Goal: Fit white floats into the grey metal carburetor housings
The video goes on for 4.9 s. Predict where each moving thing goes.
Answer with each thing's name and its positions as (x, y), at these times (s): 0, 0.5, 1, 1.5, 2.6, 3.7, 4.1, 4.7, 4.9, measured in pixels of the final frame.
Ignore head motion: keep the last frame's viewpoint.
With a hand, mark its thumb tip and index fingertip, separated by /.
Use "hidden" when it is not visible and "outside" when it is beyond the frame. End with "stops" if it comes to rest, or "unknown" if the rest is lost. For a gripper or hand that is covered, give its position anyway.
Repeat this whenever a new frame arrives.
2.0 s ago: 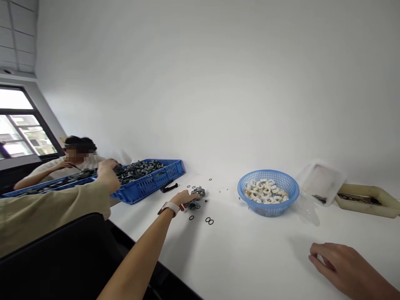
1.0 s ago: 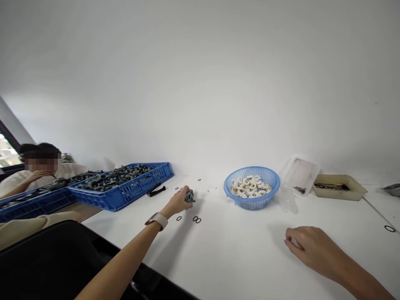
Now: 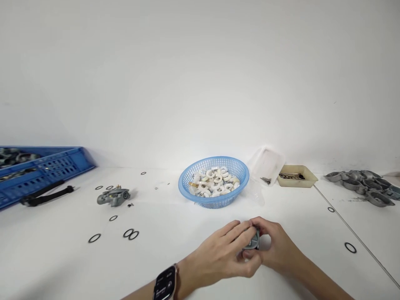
grey metal carburetor housing: (251, 240) (251, 231) (254, 235) (255, 238) (253, 246) stops
white plastic float: hidden hidden hidden (219, 178) (254, 230) (253, 236) stops
left hand: (240, 243)/(253, 255) (250, 262)/(234, 254) (250, 259)/(246, 232) (249, 260)/(247, 234) (244, 259)/(245, 240) (251, 244)/(254, 231) (251, 246)/(253, 231) stops
right hand: (247, 254)/(245, 235) (252, 246)/(250, 219) (268, 207)/(265, 205) (219, 183)/(216, 181) (251, 235)/(247, 220) (265, 184)/(266, 178) (267, 184)/(268, 178) (264, 183)/(264, 177) (264, 183)/(264, 177)

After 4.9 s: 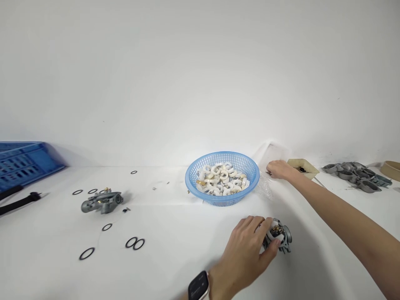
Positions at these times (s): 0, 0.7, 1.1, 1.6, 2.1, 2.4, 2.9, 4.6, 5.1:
grey metal carburetor housing: (278, 237) (281, 237) (284, 238) (308, 236) (317, 237) (316, 237) (317, 237) (341, 187) hidden
grey metal carburetor housing: (102, 202) (102, 202) (102, 202) (102, 202) (102, 202) (102, 202) (102, 202) hidden (109, 196)
white plastic float: (275, 231) (278, 232) (282, 232) (307, 231) (317, 232) (316, 233) (317, 232) (343, 184) hidden
thin metal hinge pin: hidden hidden (281, 202) (280, 217) (280, 218) (278, 219) (277, 220) hidden hidden
left hand: (276, 240)/(276, 224) (275, 239)/(276, 225) (276, 240)/(276, 223) (277, 235)/(277, 224) (279, 235)/(279, 224) (278, 235)/(279, 224) (279, 234)/(278, 225) (123, 171)/(120, 170) (113, 192)/(103, 190)
right hand: (269, 176)/(268, 171) (269, 172)/(269, 167) (278, 197)/(281, 201) (279, 216)/(280, 219) (279, 218)/(279, 222) (278, 216)/(279, 221) (276, 219)/(274, 219) (316, 192)/(312, 185) unknown

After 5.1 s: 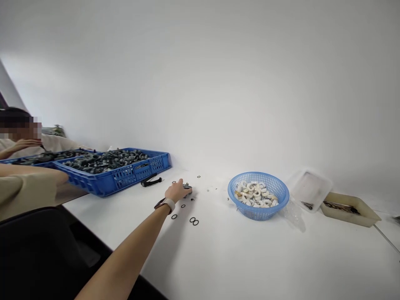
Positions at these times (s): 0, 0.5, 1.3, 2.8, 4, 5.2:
grey metal carburetor housing: (187, 188) (210, 182) (286, 249) (284, 260) (283, 255) (274, 252)
white plastic float: hidden hidden hidden hidden (263, 187) (271, 222)
left hand: (190, 186)/(186, 184) (210, 189)/(206, 174) (283, 264)/(282, 244) (284, 281)/(290, 244) (283, 272)/(287, 246) (274, 226)/(277, 220)

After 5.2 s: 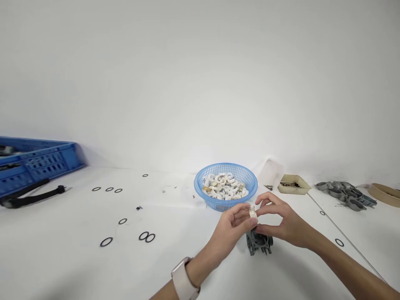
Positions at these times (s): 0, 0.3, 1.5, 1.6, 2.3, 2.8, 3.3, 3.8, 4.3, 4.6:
white plastic float: (252, 212) (257, 233) hidden hidden hidden hidden (258, 233) stops
left hand: (259, 216)/(257, 208) (263, 242)/(260, 231) (267, 245)/(260, 230) (268, 245)/(259, 231) (266, 243)/(259, 232) (264, 241)/(260, 231) (262, 239)/(260, 230) (264, 235)/(263, 229) (264, 235)/(269, 227) (265, 235)/(265, 227)
right hand: (257, 227)/(255, 224) (285, 194)/(282, 194) (271, 187)/(271, 190) (271, 188)/(272, 190) (275, 190)/(272, 191) (275, 184)/(274, 188) (271, 218)/(273, 226) (267, 223)/(268, 228) (267, 226)/(269, 232) (264, 223)/(265, 230)

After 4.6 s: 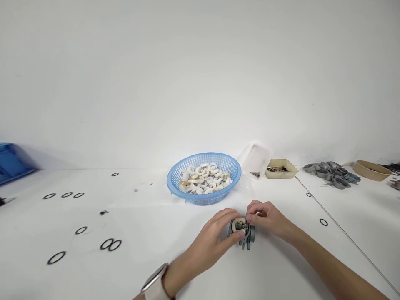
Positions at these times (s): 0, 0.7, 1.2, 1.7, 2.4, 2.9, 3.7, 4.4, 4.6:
grey metal carburetor housing: (242, 231) (242, 230) (243, 229) (242, 229) (242, 229) (271, 194) (324, 185) (324, 188) (324, 188)
white plastic float: (239, 225) (239, 225) (239, 225) (239, 225) (240, 225) (272, 189) (304, 186) (325, 185) (325, 185)
left hand: (245, 230)/(247, 220) (244, 229)/(244, 222) (244, 231)/(243, 223) (243, 229)/(243, 222) (242, 228)/(241, 217) (232, 213)/(234, 210) (236, 223)/(237, 216) (240, 234)/(243, 225) (241, 236)/(243, 224)
right hand: (245, 216)/(246, 222) (248, 230)/(239, 216) (248, 228)/(247, 224) (249, 228)/(247, 225) (248, 237)/(242, 219) (268, 197)/(268, 179) (314, 182)/(322, 176) (261, 186)/(259, 184) (259, 183)/(258, 179)

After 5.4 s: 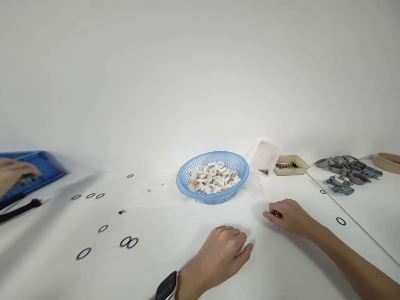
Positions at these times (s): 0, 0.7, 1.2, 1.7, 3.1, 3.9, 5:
grey metal carburetor housing: hidden (117, 192) (107, 193) (108, 189) (272, 239) (262, 245) (265, 246)
white plastic float: hidden hidden hidden hidden hidden (225, 174) (268, 214)
left hand: (248, 242)/(236, 255) (236, 226)/(222, 239) (116, 186)/(104, 184) (121, 187)/(115, 178) (265, 269)/(261, 225) (266, 268)/(253, 235) (263, 262)/(253, 238)
right hand: (266, 213)/(282, 220) (265, 225)/(282, 229) (263, 226)/(281, 230) (266, 221)/(281, 229) (273, 248)/(264, 239) (220, 176)/(219, 175) (269, 224)/(260, 212)

